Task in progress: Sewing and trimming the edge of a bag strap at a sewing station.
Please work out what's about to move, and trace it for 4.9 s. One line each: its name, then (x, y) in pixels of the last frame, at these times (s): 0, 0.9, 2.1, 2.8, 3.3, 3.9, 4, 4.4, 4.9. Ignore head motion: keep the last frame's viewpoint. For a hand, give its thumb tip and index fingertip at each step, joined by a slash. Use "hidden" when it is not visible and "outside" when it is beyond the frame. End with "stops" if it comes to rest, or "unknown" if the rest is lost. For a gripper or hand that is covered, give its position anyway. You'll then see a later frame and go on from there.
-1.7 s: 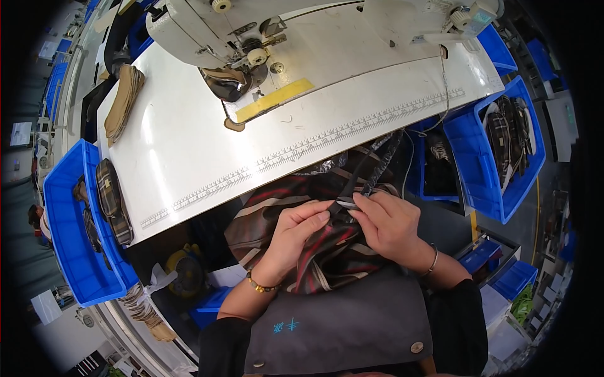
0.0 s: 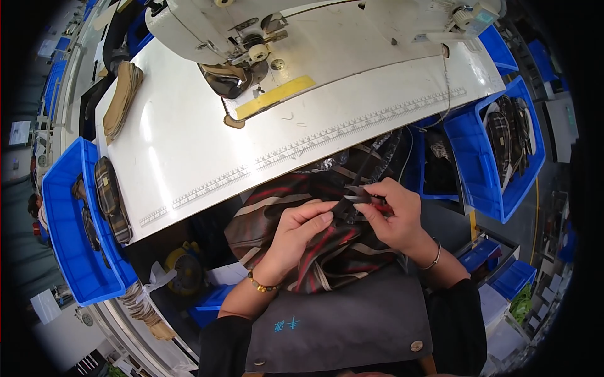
red-handled thread snips: (366, 198) (364, 206) (359, 218) (369, 218) (374, 209) (366, 214) (366, 214) (371, 209) (366, 204)
left hand: (330, 217)/(343, 204) (346, 232)/(341, 221) (340, 245)/(337, 248) (344, 227)/(354, 221) (351, 228)/(352, 214) (350, 228)/(351, 213) (350, 229)/(351, 213) (345, 221)/(344, 206) (329, 215)/(339, 207)
right hand: (359, 205)/(367, 193) (346, 213)/(360, 201) (360, 227)/(344, 215) (367, 212)/(353, 202) (376, 218)/(373, 191) (373, 222)/(373, 205) (373, 222)/(373, 206) (375, 216)/(376, 199) (360, 208)/(362, 188)

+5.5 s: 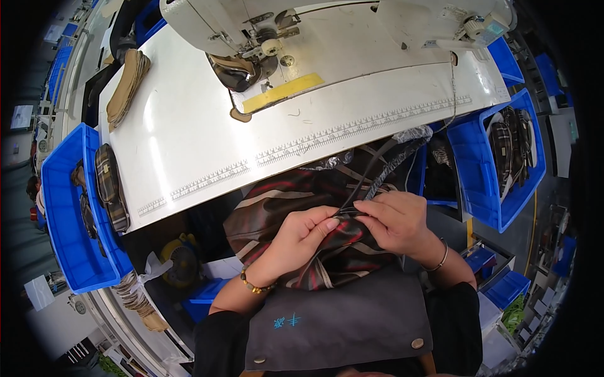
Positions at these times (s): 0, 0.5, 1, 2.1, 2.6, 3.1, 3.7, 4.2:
red-handled thread snips: (356, 212) (356, 214) (357, 214) (358, 215) (367, 214) (374, 211) (372, 213) (382, 201)
right hand: (361, 217)/(360, 205) (361, 217)/(361, 207) (365, 216)/(363, 205) (366, 218)/(363, 206) (368, 213)/(371, 205) (359, 217)/(360, 207) (357, 215)/(358, 212) (362, 203)/(360, 205)

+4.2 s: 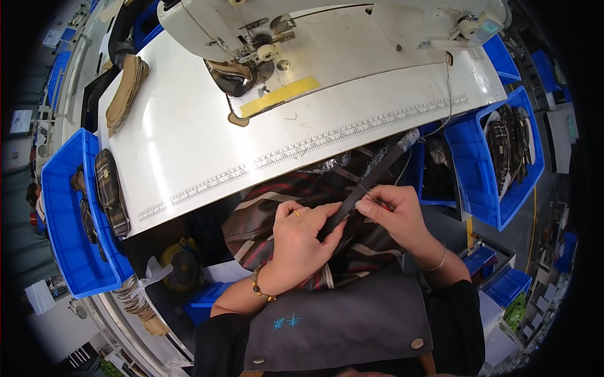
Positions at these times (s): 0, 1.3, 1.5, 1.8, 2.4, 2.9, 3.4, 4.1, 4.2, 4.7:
brown striped bag with dark straps: (311, 221) (311, 223) (312, 223) (311, 223) (311, 222) (313, 222) (313, 221) (312, 242) (312, 245) (307, 242)
red-handled thread snips: (379, 203) (366, 216) (365, 215) (368, 214) (375, 205) (374, 203) (375, 200) (377, 215) (370, 214) (342, 228)
left hand: (339, 222)/(340, 207) (346, 227)/(353, 211) (346, 225)/(352, 211) (343, 225)/(350, 212) (341, 226)/(350, 203) (340, 225)/(351, 203) (342, 217)/(351, 203) (338, 240)/(332, 223) (335, 250)/(339, 235) (318, 238)/(333, 229)
right hand: (359, 204)/(358, 206) (374, 226)/(375, 210) (373, 223)/(374, 209) (376, 220)/(378, 208) (380, 214)/(383, 198) (378, 212)/(380, 197) (377, 210)/(380, 194) (352, 223)/(370, 219) (347, 227)/(364, 224) (348, 235)/(337, 215)

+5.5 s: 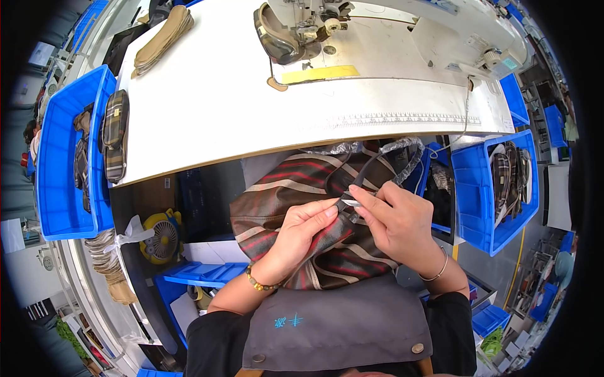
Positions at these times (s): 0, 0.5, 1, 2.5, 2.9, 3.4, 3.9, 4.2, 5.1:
red-handled thread snips: (354, 202) (351, 201) (358, 199) (371, 205) (368, 210) (379, 201) (379, 187) (391, 189) (390, 217)
left hand: (331, 210)/(346, 200) (333, 210)/(347, 200) (336, 215)/(349, 204) (340, 215)/(355, 205) (339, 213)/(353, 201) (341, 216)/(353, 204) (344, 222)/(350, 206) (350, 222)/(355, 217) (347, 217)/(348, 208)

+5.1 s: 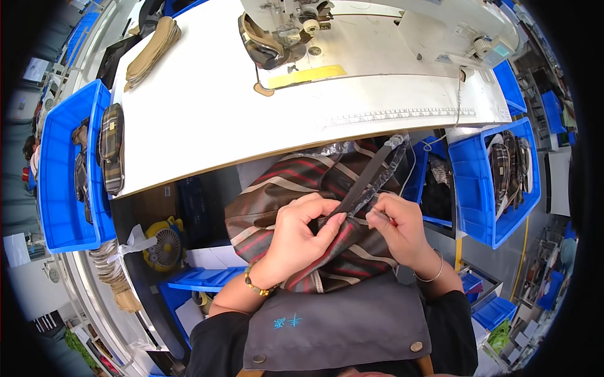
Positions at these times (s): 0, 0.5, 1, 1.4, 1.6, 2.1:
red-handled thread snips: (384, 217) (364, 214) (367, 220) (391, 202) (379, 208) (371, 206)
right hand: (366, 223)/(373, 217) (363, 211)/(364, 204) (364, 213)/(365, 204) (379, 197)/(388, 195) (367, 215)/(382, 201) (368, 215)/(379, 204)

